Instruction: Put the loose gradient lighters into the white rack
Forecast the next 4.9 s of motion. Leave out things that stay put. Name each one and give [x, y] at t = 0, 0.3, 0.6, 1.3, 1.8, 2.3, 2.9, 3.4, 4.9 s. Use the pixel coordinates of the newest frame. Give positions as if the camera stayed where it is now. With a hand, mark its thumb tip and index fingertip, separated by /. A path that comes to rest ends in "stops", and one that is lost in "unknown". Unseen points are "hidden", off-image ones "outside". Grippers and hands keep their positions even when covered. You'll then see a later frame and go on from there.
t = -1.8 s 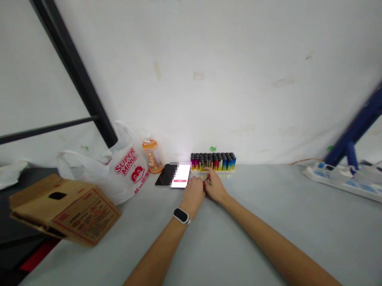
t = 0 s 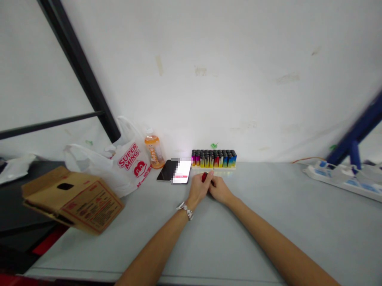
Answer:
red-pink gradient lighter: [204, 177] [204, 176] [204, 176] [199, 166] [196, 161] [196, 161] [195, 156] hidden hidden
left hand: [212, 172]/[209, 184] [209, 175]/[209, 182] [210, 173]/[209, 182] [205, 166]/[205, 168] [201, 161]/[201, 158] [201, 162]/[202, 158] [198, 161]/[201, 156] [199, 165]/[200, 149] [211, 168]/[211, 152]
right hand: [207, 182]/[201, 184] [208, 183]/[201, 182] [207, 183]/[200, 181] [208, 185]/[201, 184] [206, 185]/[201, 186] [206, 186]/[201, 186] [206, 186]/[201, 186] [206, 186]/[201, 186] [216, 161]/[216, 152]

